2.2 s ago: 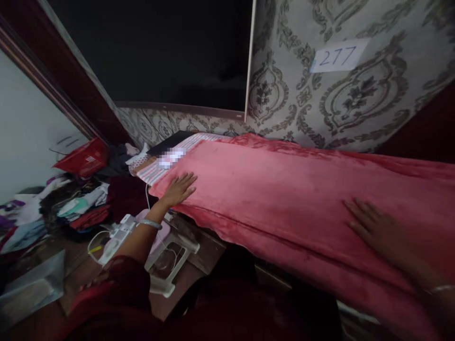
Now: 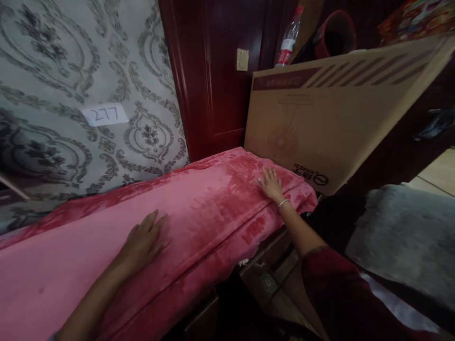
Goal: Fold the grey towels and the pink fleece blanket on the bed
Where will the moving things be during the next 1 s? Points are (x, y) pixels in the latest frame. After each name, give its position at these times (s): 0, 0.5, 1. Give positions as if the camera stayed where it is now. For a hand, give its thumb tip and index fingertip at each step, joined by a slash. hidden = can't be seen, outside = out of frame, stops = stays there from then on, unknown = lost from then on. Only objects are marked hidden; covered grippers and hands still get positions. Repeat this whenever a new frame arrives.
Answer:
left hand: (164, 238)/(164, 218) (136, 236)/(131, 223) (138, 234)/(134, 222)
right hand: (258, 179)/(262, 168) (242, 191)/(241, 183) (211, 198)/(209, 189)

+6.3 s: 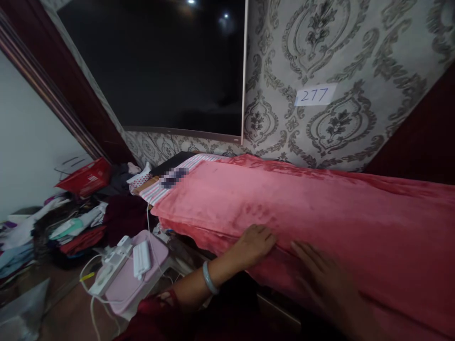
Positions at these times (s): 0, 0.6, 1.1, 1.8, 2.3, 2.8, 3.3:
pink fleece blanket: (331, 218) (331, 218) (325, 217) (317, 216) stops
left hand: (272, 246)/(275, 241) (230, 247)/(229, 243) unknown
right hand: (307, 272)/(295, 249) (298, 255)/(283, 247) (296, 256)/(282, 248) (287, 236)/(278, 236) (270, 239)/(262, 226) (267, 241)/(259, 227) (268, 229)/(261, 220)

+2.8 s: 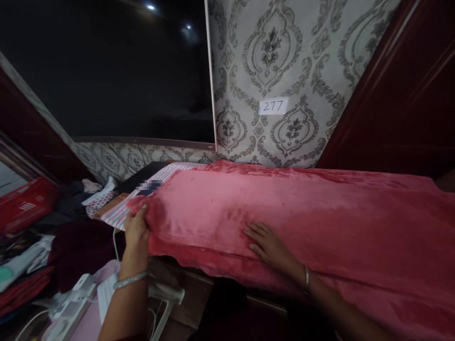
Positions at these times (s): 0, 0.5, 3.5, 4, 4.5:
pink fleece blanket: (287, 216) (288, 214) (285, 219) (300, 224) (307, 226)
right hand: (250, 245)/(241, 232) (250, 233)/(242, 226) (245, 150)/(246, 152) (258, 176)/(261, 169) (268, 182)/(273, 184)

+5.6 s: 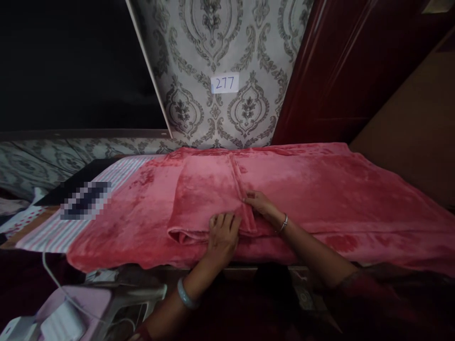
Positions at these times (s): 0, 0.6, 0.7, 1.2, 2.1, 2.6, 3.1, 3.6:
left hand: (232, 229)/(240, 217) (230, 227)/(237, 217) (231, 226)/(235, 222) (239, 236)/(242, 232) (191, 250)/(196, 244) (222, 230)/(225, 212) (228, 240)/(239, 219) (229, 237)/(243, 222)
right hand: (240, 199)/(241, 198) (247, 214)/(246, 206) (248, 215)/(247, 203) (250, 215)/(238, 207) (258, 231)/(238, 222) (254, 217)/(246, 215) (231, 160)/(233, 157) (232, 162)/(234, 155)

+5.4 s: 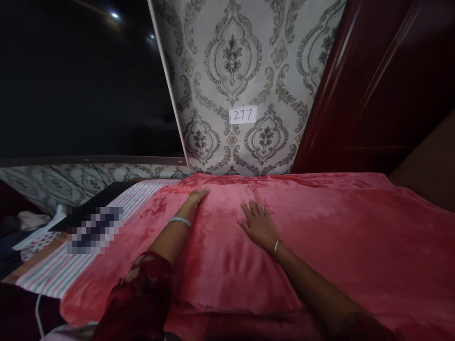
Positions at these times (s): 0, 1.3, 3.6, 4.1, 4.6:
pink fleece blanket: (299, 242) (298, 241) (256, 230) (268, 236) (260, 243)
left hand: (211, 189)/(205, 194) (207, 201)/(203, 207) unknown
right hand: (239, 220)/(242, 205) (241, 220)/(244, 206) (184, 192)/(185, 191) (212, 186)/(211, 181) (217, 193)/(214, 187)

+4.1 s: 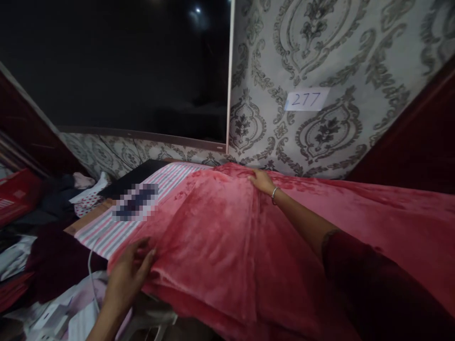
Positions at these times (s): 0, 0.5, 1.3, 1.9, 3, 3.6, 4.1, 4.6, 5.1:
pink fleece blanket: (299, 242) (299, 251) (310, 256) (298, 221) (298, 221) (298, 221) (298, 221) (298, 221) (311, 238)
right hand: (248, 177)/(247, 170) (253, 185)/(249, 178) unknown

